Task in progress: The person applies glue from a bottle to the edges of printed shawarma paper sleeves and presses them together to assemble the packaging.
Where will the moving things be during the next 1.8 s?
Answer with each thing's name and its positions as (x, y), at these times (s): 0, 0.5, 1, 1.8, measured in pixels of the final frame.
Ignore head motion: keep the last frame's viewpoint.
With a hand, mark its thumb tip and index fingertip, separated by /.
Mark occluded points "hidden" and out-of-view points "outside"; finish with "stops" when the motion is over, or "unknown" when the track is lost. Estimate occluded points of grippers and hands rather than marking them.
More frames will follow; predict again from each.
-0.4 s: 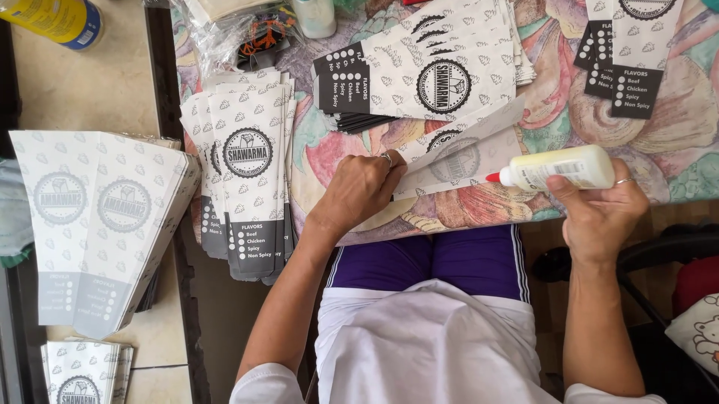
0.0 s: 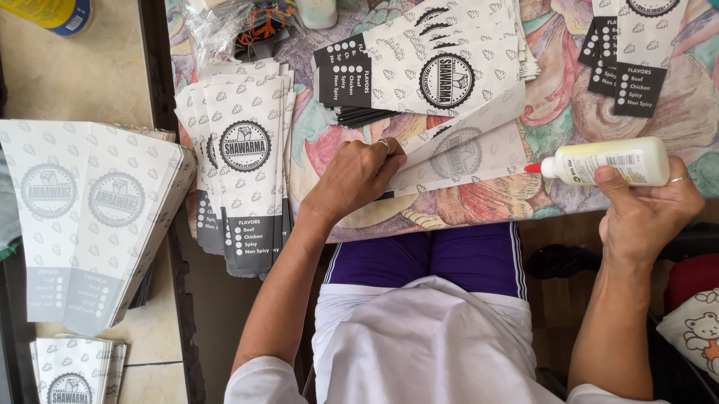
white glue bottle with red tip: (604, 164) (492, 176) (392, 188) (579, 158)
printed shawarma paper sleeve: (456, 149) (450, 147) (448, 146) (442, 154)
left hand: (399, 156)/(389, 163) (400, 149)/(392, 156) (398, 146)/(392, 151) (420, 208)/(426, 185)
right hand: (598, 164)/(633, 155) (489, 181)/(510, 165) (391, 199)/(406, 178) (465, 187)/(486, 152)

